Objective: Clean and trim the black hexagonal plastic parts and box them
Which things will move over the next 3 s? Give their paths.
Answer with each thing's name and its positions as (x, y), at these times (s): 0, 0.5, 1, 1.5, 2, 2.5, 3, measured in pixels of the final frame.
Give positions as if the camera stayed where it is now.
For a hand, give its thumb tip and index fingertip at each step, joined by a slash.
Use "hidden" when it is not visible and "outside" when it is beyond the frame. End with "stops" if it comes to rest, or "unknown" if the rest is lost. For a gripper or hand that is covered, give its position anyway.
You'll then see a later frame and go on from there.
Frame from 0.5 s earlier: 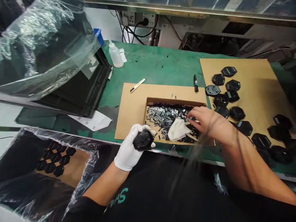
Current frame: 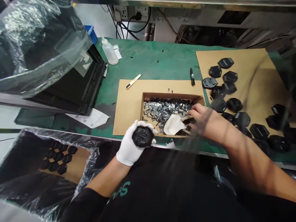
black hexagonal plastic part: (142, 136) (145, 143) (156, 138) (168, 137) (166, 135) (167, 135) (169, 134)
cream-handled cutting pliers: (187, 125) (187, 125) (193, 128) (179, 143) (177, 141) (176, 140) (173, 139)
left hand: (137, 121)/(143, 128) (141, 127)/(147, 134) (144, 121)/(160, 128) (154, 119)/(173, 123) (152, 121)/(170, 120) (154, 121)/(170, 118) (157, 121)/(171, 119)
right hand: (189, 123)/(186, 116) (190, 127)/(183, 115) (193, 132)/(185, 122) (180, 148)/(179, 128) (178, 147)/(177, 124) (176, 146)/(175, 124) (175, 145)/(173, 132)

